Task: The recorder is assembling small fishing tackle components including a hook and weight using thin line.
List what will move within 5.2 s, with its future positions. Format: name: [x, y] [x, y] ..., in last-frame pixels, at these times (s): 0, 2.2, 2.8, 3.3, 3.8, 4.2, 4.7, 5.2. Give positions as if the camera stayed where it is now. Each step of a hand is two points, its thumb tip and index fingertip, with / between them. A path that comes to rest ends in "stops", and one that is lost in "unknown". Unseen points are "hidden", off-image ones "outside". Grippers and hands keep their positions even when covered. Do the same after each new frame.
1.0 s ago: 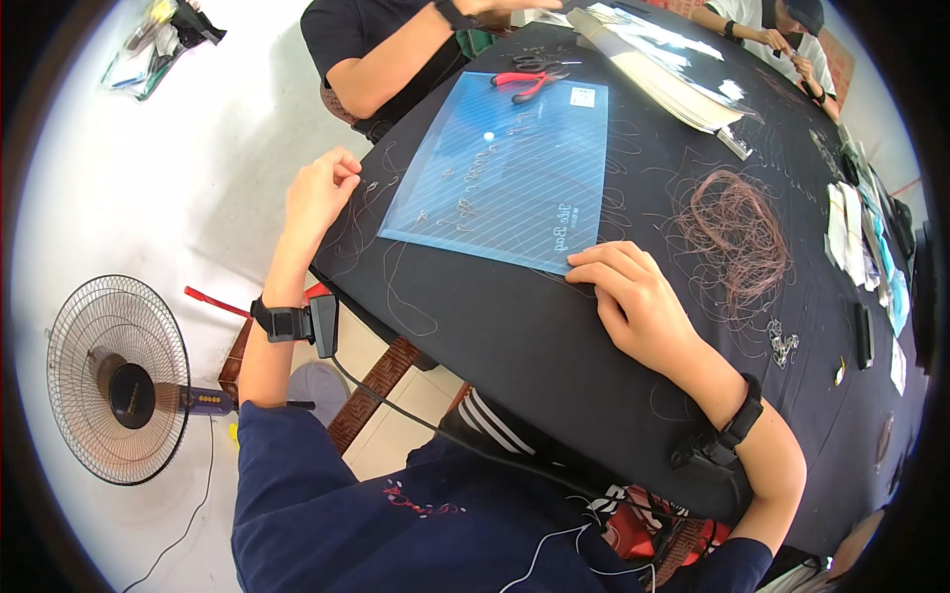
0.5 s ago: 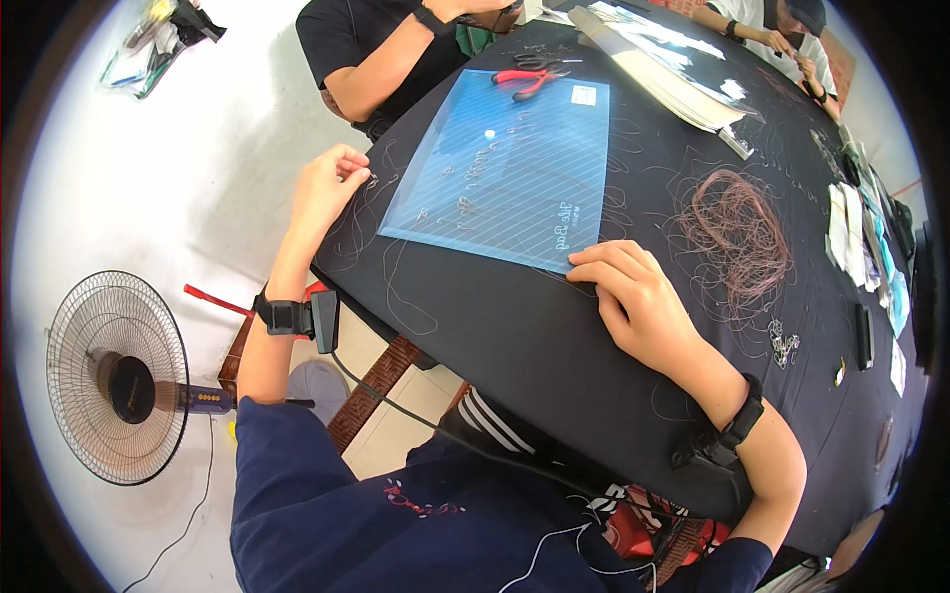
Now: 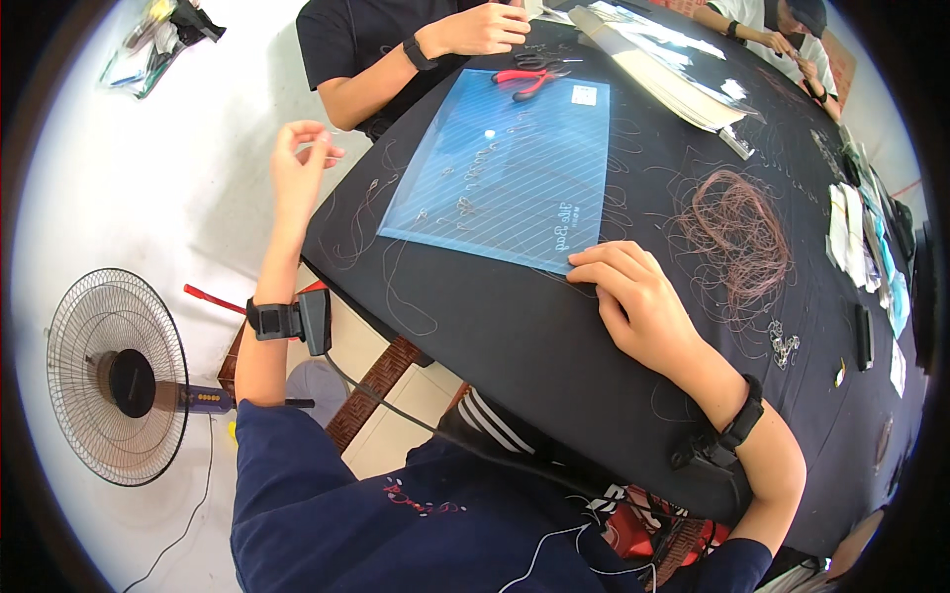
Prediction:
small fishing hook with short line: hidden [363, 177] [334, 153] [330, 174] [347, 170] [353, 176] [373, 176] [362, 171]
left hand: [326, 133]/[321, 126] [352, 169]/[334, 157] [324, 145]/[309, 143] [320, 164]/[307, 160] [324, 165]/[301, 177] [331, 171]/[303, 181] [347, 180]/[325, 187] [343, 185]/[318, 197]

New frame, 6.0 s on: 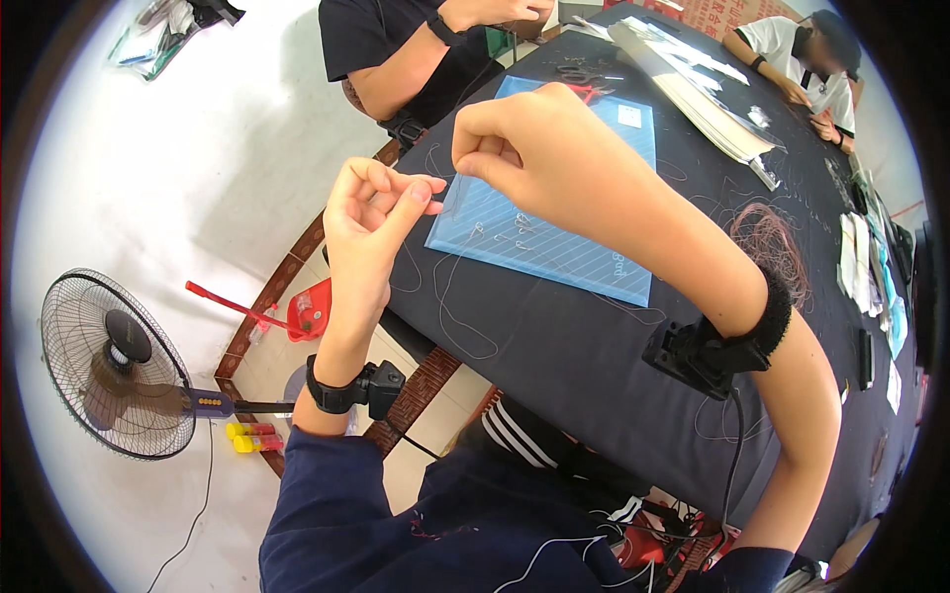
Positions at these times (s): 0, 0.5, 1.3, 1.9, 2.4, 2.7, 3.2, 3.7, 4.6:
small fishing hook with short line: [448, 185] [465, 157] [535, 177] [603, 81] [681, 187] [771, 232] [770, 341] [685, 361] [677, 354]
left hand: [422, 185]/[391, 189] [404, 170]/[383, 178] [479, 193]/[487, 173] [542, 129]/[543, 129] [474, 116]/[462, 109] [577, 148]/[574, 156] [704, 370]/[718, 365] [721, 386]/[727, 375] [750, 370]/[755, 348]
right hand: [478, 157]/[480, 161] [499, 134]/[501, 134] [581, 152]/[586, 153] [655, 117]/[648, 87] [767, 231]/[761, 218] [840, 284]/[833, 272] [830, 366]/[825, 365] [764, 387]/[762, 383] [756, 368]/[750, 369]

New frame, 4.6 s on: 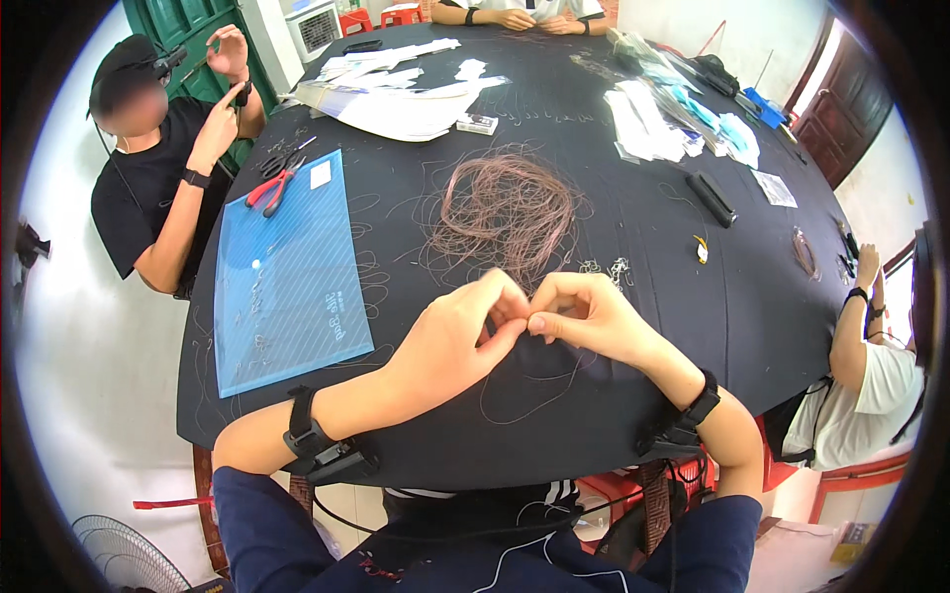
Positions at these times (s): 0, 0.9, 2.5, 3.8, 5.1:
left hand: [524, 331]/[516, 308] [479, 358]/[491, 339] [479, 270]/[482, 273] unknown
right hand: [529, 325]/[532, 326] [548, 319]/[553, 312] [544, 325]/[534, 314] unknown

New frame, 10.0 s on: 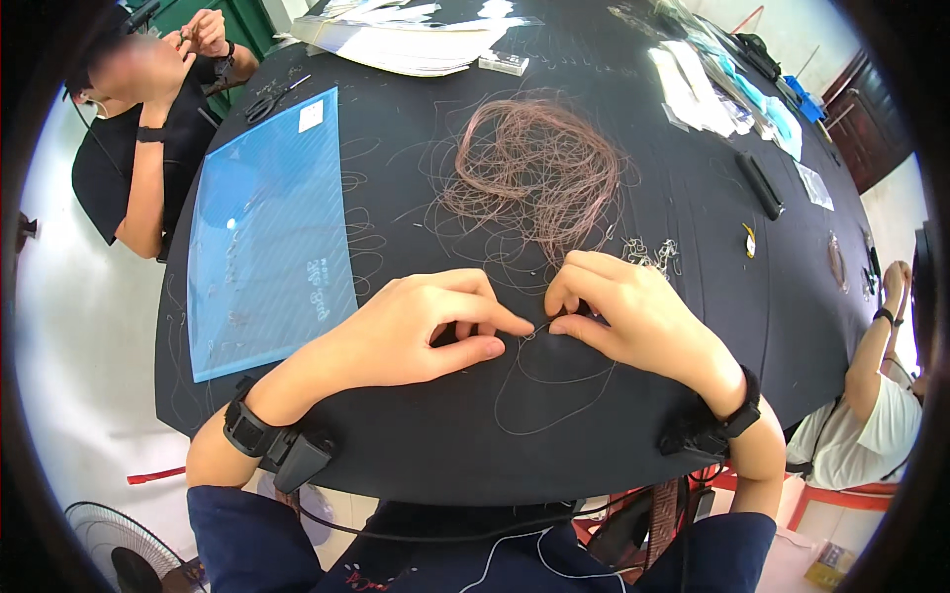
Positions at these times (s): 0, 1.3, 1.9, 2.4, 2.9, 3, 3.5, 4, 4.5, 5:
small fishing hook with short line: [545, 325] hidden [520, 326] [515, 318] [511, 311] [507, 302] [505, 294] [505, 290] [512, 302] [522, 315]
long thin fishing line with hook: [545, 385] [541, 387] [542, 385] [542, 388] [541, 384] [537, 384] [532, 380] stops
left hand: [489, 352]/[522, 330] [482, 326]/[481, 311] [496, 337]/[493, 319] [499, 345]/[517, 339] [480, 308]/[496, 296] [469, 294]/[488, 276] [463, 288]/[473, 272] [464, 288]/[466, 273] [495, 318]/[492, 290] [507, 331]/[497, 305]
right hand: [561, 328]/[565, 309] [557, 327]/[565, 312] [531, 327]/[525, 315] [527, 343]/[520, 328] [531, 330]/[530, 320] [534, 328]/[532, 319] [536, 316]/[536, 305] [539, 311]/[539, 299] [542, 330]/[543, 316] [537, 327]/[540, 312]

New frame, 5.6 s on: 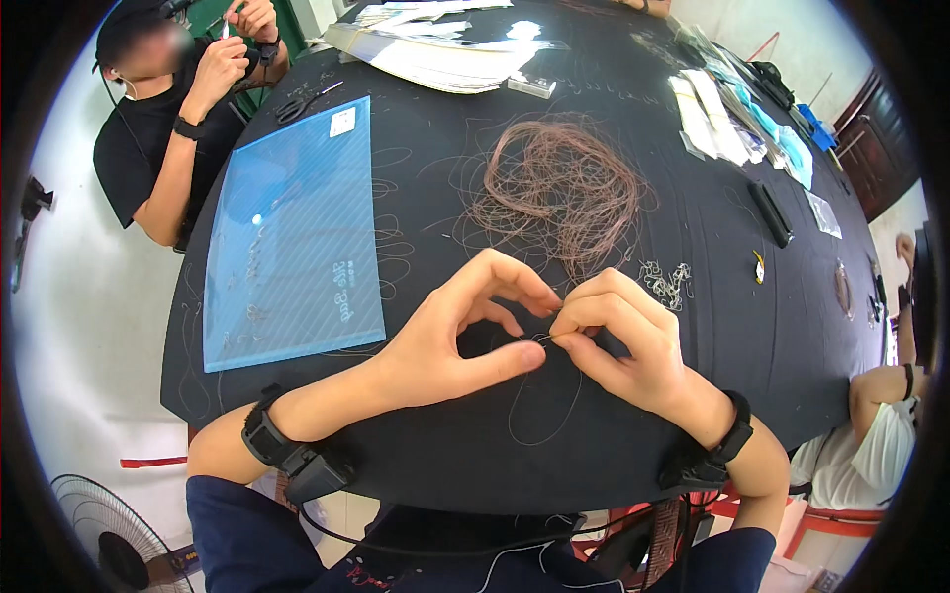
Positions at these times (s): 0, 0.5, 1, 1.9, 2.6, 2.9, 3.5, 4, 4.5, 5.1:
left hand: [540, 348]/[548, 300] [533, 334]/[544, 331] [535, 339]/[535, 328] [531, 342]/[523, 337] [534, 342]/[526, 335] [525, 332]/[531, 330] [540, 361]/[550, 335] [541, 344]/[544, 329] [534, 343]/[535, 330] [534, 351]/[533, 333]

